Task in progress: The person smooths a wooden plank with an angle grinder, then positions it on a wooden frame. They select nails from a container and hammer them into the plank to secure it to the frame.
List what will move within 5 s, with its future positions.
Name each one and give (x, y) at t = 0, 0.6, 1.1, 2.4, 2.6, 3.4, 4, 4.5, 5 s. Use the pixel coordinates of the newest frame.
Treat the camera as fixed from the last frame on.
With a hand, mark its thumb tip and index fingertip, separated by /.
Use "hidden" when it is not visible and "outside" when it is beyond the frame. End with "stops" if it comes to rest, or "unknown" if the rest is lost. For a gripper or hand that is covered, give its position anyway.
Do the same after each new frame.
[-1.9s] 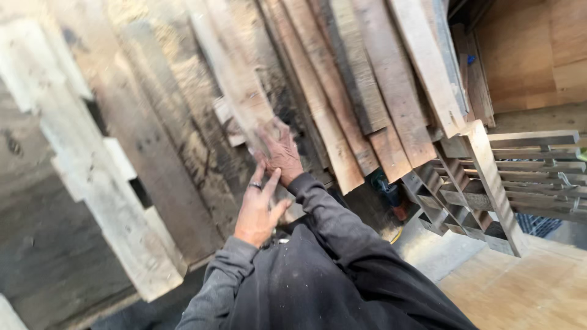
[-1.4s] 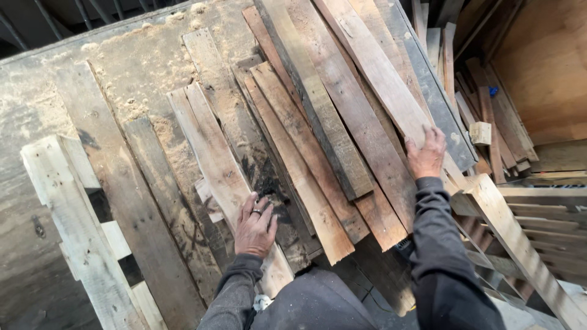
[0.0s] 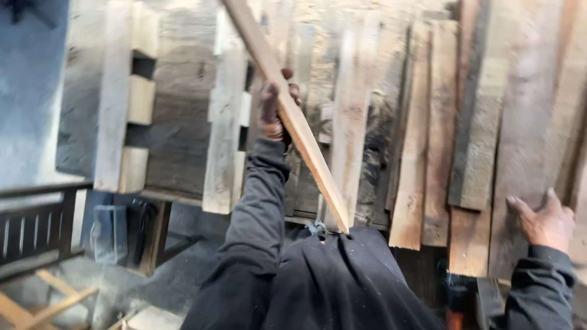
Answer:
light tan wooden plank: (284, 105) (265, 114) (207, 130) outside outside outside outside outside (66, 74)
dark reddish-brown wooden plank: (523, 138) (534, 115) (544, 107) outside outside outside (235, 30) (231, 17) (241, 74)
left hand: (278, 88)/(289, 71) (300, 111)/(250, 99) (207, 96)/(247, 95) (255, 116)/(231, 46) (247, 107)/(230, 35) (180, 106)/(179, 32) (93, 120)/(91, 71) (81, 134)/(109, 100) (103, 132)/(135, 106)
right hand: (506, 194)/(552, 191) (509, 185)/(557, 186) (540, 188)/(571, 194) (276, 140)/(270, 108) (260, 141)/(262, 104) unknown

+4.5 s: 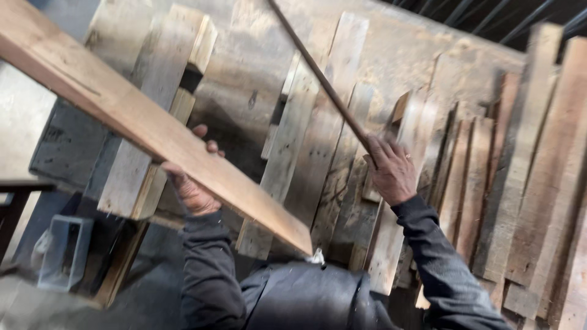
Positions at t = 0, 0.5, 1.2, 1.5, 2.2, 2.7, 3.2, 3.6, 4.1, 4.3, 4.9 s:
light tan wooden plank: (160, 138) (187, 150) (182, 119) (193, 122) (302, 99) (265, 124) (239, 145) (235, 165) (240, 182) (236, 186) (251, 229)
dark reddish-brown wooden plank: (326, 82) (304, 127) (321, 99) (323, 94) (327, 92) (344, 85) (344, 85) (344, 85) hidden hidden hidden
left hand: (167, 174)/(184, 132) (184, 172)/(200, 139) (212, 158)/(214, 133) (220, 161)/(230, 138) (322, 140)/(307, 123) (238, 116)/(270, 94) (198, 146)/(237, 120) (224, 155)/(217, 160) (227, 166)/(223, 162) (220, 182)/(217, 176) (304, 292)/(299, 270)
right hand: (368, 161)/(373, 134) (354, 182)/(347, 160) (355, 137)/(362, 113) (368, 136)/(365, 110) (353, 128)/(358, 103) (340, 139)/(340, 117) (315, 221)/(317, 205) (336, 235)/(326, 232) (335, 260)/(341, 255) (354, 263)/(356, 257) (391, 273)/(396, 258)

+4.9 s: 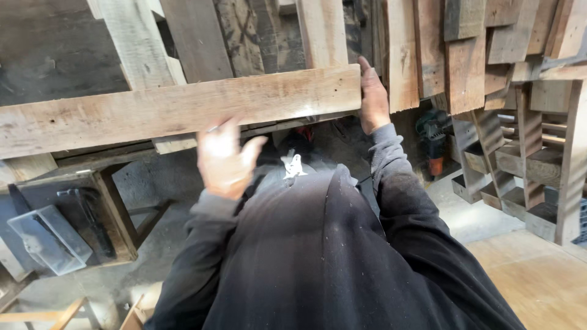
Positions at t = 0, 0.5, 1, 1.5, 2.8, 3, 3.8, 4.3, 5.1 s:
light tan wooden plank: (174, 112) (174, 122) (182, 126) (178, 131) (182, 104) (177, 98) (168, 90) (138, 70) (138, 70)
left hand: (258, 143)/(238, 122) (301, 134)/(307, 78) (311, 130)/(307, 77) (308, 128)/(309, 76) (147, 135)/(139, 134) (78, 145)/(79, 138) (37, 130)/(36, 132) (112, 172)/(116, 165) (72, 248)/(79, 238)
right hand: (360, 77)/(361, 57) (352, 113)/(344, 90) (343, 87)/(333, 76) (328, 69)/(321, 64) (343, 77)/(344, 73) (340, 71)/(341, 69) (351, 58)/(354, 58) (299, 100)/(301, 99) (62, 252)/(64, 248)

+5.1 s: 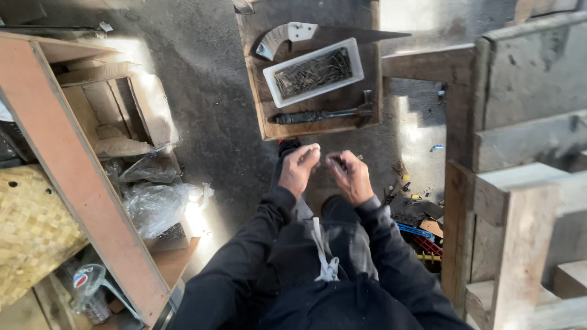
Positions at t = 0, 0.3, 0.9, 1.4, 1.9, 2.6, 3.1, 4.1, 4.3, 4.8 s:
left hand: (318, 152)/(322, 149) (290, 100)/(290, 93) (286, 94)/(283, 90) (286, 72)/(291, 77) (273, 62)/(294, 76) (286, 67)/(285, 67) (282, 64)/(290, 68) (281, 68)/(293, 65) (280, 61)/(291, 63) (278, 62)/(287, 67)
right hand: (329, 161)/(330, 157) (310, 95)/(307, 86) (295, 93)/(290, 65) (299, 87)/(302, 80) (308, 88)/(303, 71) (304, 83)/(304, 75) (303, 82)/(306, 78) (285, 75)/(285, 74) (286, 74)/(286, 76) (309, 62)/(308, 69)

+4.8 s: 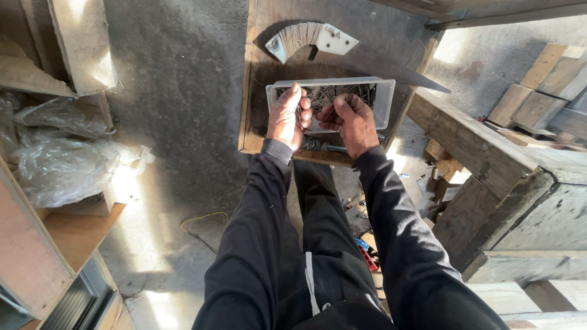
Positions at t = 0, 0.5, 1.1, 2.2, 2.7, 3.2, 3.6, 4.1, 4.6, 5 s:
claw hammer with black grip: (325, 147) (325, 147) (325, 147) (325, 147) (325, 147) (346, 165) (344, 237) outside outside outside
handful of metal nails: (300, 112) (310, 116) (312, 122) (302, 114) (313, 157) (311, 165) (301, 190) (371, 306) outside outside
left hand: (295, 75)/(304, 84) (295, 87)/(312, 75) (306, 88)/(319, 88) (292, 82)/(305, 97) (312, 141)/(313, 148) (310, 169)/(310, 174) (298, 197)/(298, 195) (368, 314)/(373, 303) outside outside
right hand: (335, 92)/(330, 98) (332, 102)/(328, 101) (346, 108)/(343, 106) (307, 125)/(309, 118) (327, 144)/(324, 148) (323, 138)/(308, 148) (330, 188)/(317, 191) (278, 329)/(275, 326) outside outside

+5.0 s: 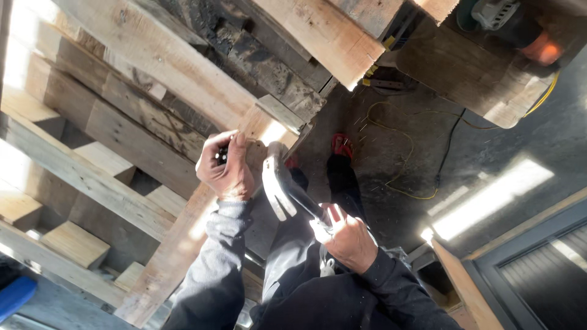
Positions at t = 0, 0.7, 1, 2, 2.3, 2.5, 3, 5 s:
claw hammer with black grip: (303, 202) (312, 194) (348, 235) (287, 260) (295, 261) (289, 260) (301, 217) (317, 209)
handful of metal nails: (223, 154) (250, 139) hidden hidden hidden hidden hidden (263, 89)
left hand: (238, 135)/(233, 135) (265, 122)/(261, 118) (288, 115)/(298, 110) (300, 124)/(300, 120) (296, 124)/(298, 120) (298, 124)/(298, 119) (302, 105)/(301, 99) (266, 73)/(269, 66)
right hand: (316, 229)/(318, 217) (314, 223)/(319, 218) (333, 240)/(328, 243) (284, 238)/(274, 248) (287, 238)/(275, 251) (282, 240)/(273, 248) (306, 220)/(309, 216) (335, 227)/(338, 217)

